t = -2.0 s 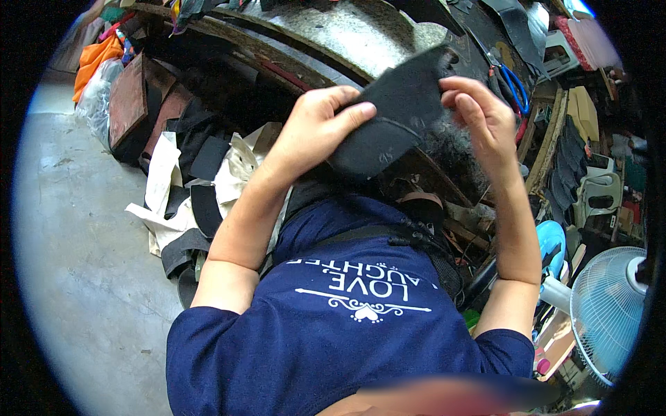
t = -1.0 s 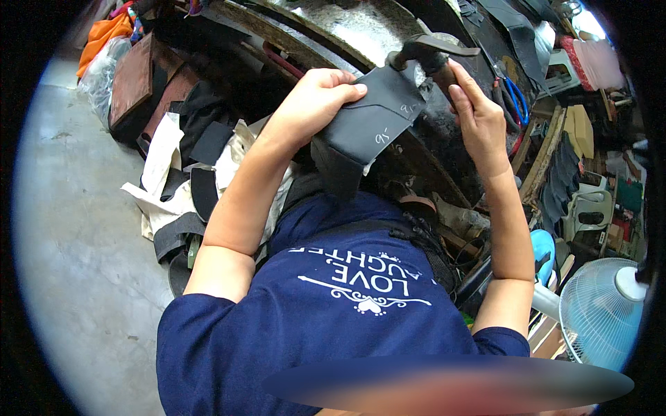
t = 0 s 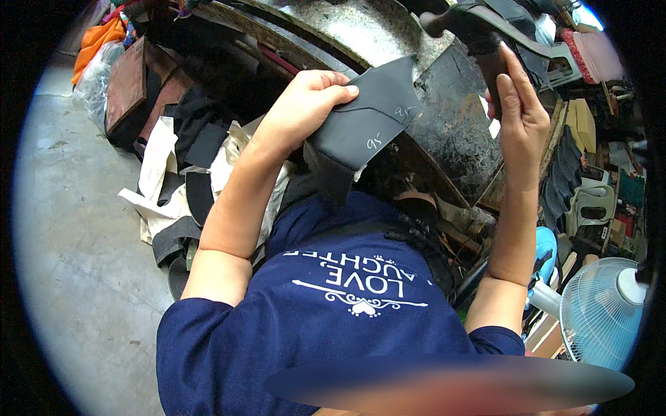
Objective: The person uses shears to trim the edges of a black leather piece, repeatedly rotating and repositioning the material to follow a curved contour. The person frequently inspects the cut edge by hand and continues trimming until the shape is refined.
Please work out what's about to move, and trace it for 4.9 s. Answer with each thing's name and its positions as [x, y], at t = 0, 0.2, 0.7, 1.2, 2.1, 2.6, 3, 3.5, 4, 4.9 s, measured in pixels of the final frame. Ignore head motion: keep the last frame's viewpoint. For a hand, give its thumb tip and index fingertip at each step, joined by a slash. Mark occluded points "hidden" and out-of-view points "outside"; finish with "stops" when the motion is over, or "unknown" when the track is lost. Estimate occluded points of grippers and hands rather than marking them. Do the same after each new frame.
black leather shoe piece marked 95: [361, 123] [366, 122] [367, 121] [365, 123] [406, 72] [449, 84] [528, 27] [529, 44] stops
cobbler's hammer with wooden handle: [489, 54] [442, 64] [466, 58] [457, 57] [462, 103] [482, 107] stops
black leather shoe piece with red panel: hidden hidden hidden hidden outside outside outside outside outside [369, 84]
left hand: [354, 90]/[358, 92] [361, 87]/[364, 89] [362, 91]/[365, 92] [359, 90]/[362, 93] [364, 88]/[370, 64] [436, 80]/[446, 65] [407, 54]/[412, 30] [406, 59]/[410, 46] outside [364, 76]/[364, 43]
right hand: [495, 79]/[500, 51] [460, 84]/[459, 58] [470, 85]/[472, 57] [469, 81]/[469, 53] [456, 129]/[466, 95] [478, 95]/[476, 71] [542, 29]/[555, 19] [493, 11]/outside outside [509, 112]/[511, 96]

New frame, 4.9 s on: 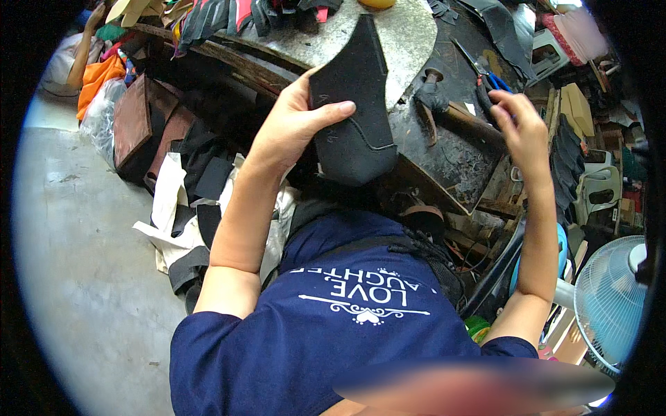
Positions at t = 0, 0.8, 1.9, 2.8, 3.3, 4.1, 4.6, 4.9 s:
black leather shoe piece with red panel: [354, 109] [356, 143] [348, 154] [380, 150] [382, 156] [344, 135] [341, 99] [343, 105]
shears with blue and red-black handles: [485, 80] [441, 170] [451, 187] [466, 136] [467, 138] [462, 124] [465, 105] [449, 108]
left hand: [349, 102]/[346, 70] [372, 108]/[369, 82] [366, 117]/[371, 90] [395, 121]/[396, 89] [397, 127]/[398, 94] [270, 64]/[270, 49] [225, 110]/[292, 64] [388, 136]/[379, 99]
right hand: [496, 113]/[496, 97] [468, 198]/[446, 175] [468, 224]/[466, 185] [480, 166]/[456, 145] [482, 176]/[456, 145] [474, 161]/[443, 134] [437, 145]/[448, 109] [424, 145]/[437, 107]

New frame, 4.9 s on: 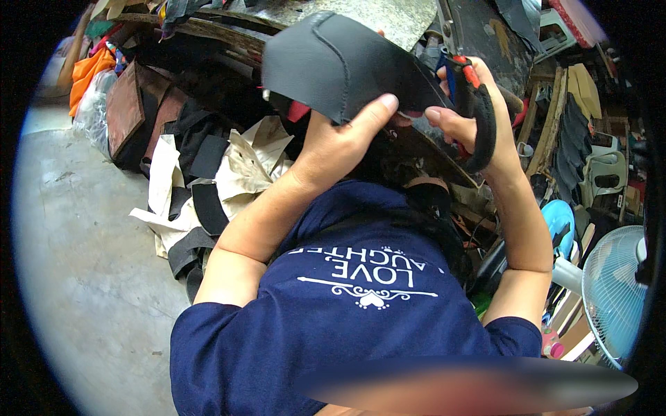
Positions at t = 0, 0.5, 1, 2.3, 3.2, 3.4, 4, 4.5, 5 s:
black leather shoe piece with red panel: [338, 68] [285, 46] [290, 55] [323, 59] [332, 55] [332, 59] [339, 56] [318, 66] [366, 159]
shears with blue and red-black handles: [458, 68] [452, 121] [450, 119] [446, 153] [448, 151] [450, 151] [448, 147] [509, 62] [489, 45]
left hand: [390, 101]/[379, 62] [332, 57]/[353, 42] [339, 64]/[361, 48] [297, 64]/[305, 51] [292, 68]/[298, 64] [298, 62]/[305, 58] [301, 65]/[312, 57] [272, 109]/[280, 87] [242, 211]/[262, 185]
right hand: [430, 110]/[443, 71] [479, 159]/[440, 129] [478, 160]/[435, 124] [479, 202]/[443, 156] [491, 190]/[444, 165] [493, 188]/[445, 162] [479, 195]/[449, 154] [511, 82]/[511, 70] [496, 56]/[507, 50]

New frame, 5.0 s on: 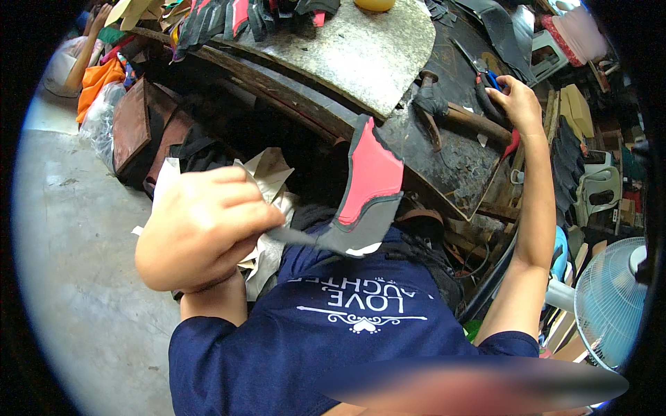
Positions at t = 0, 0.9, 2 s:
black leather shoe piece with red panel: [362, 198] [346, 148] [347, 155]
left hand: [248, 241]/[267, 218] [328, 131]/[340, 102] [349, 111]/[347, 106]
right hand: [488, 89]/[499, 82] [365, 98]/[361, 100] [360, 125]/[361, 128]

